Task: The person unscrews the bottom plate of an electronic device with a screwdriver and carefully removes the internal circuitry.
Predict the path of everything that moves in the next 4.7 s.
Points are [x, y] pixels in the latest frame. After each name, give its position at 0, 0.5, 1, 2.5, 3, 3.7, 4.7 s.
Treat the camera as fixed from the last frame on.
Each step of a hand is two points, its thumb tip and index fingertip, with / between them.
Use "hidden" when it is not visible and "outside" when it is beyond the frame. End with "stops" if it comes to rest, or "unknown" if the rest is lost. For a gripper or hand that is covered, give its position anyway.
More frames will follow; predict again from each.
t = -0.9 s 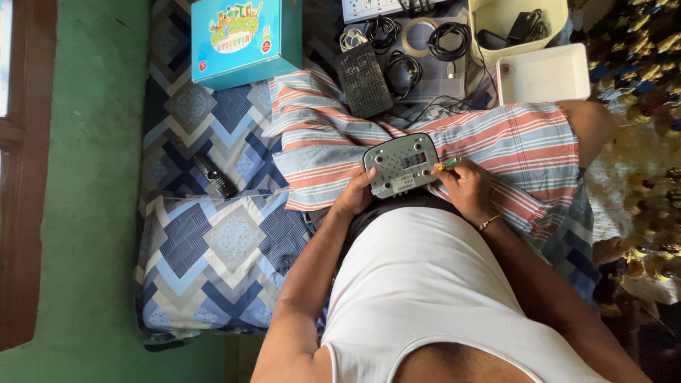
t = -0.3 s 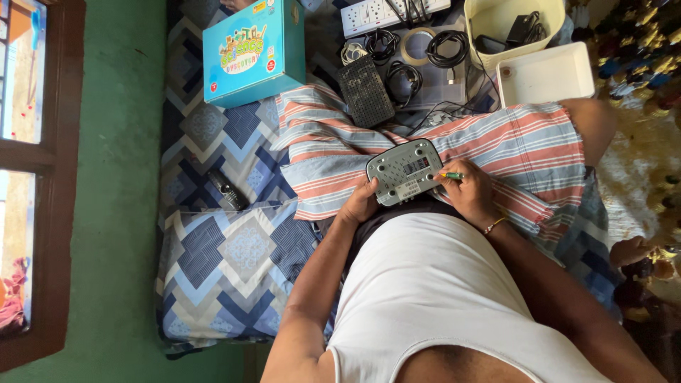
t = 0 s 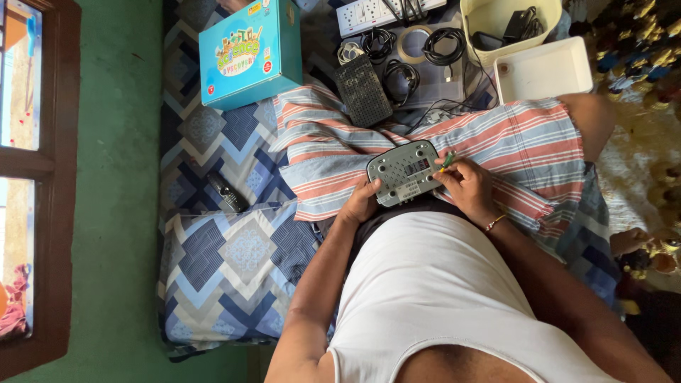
grey set-top box: [404, 172] [404, 171] [405, 169] [403, 171] [400, 167] [383, 132] [408, 54]
green and yellow screwdriver: [446, 163] [450, 166] [457, 167] [460, 167] [457, 123] hidden [469, 110]
left hand: [377, 180]/[392, 167] [378, 178]/[392, 166] [378, 177]/[392, 166] [373, 179]/[393, 166] [371, 175]/[387, 164] [354, 129]/[362, 128] [382, 57]/[379, 59]
right hand: [435, 174]/[441, 168] [435, 173]/[441, 166] [437, 168]/[444, 166] [440, 172]/[447, 168] [442, 169]/[454, 173] [458, 161]/[465, 160] [469, 121]/[477, 118]

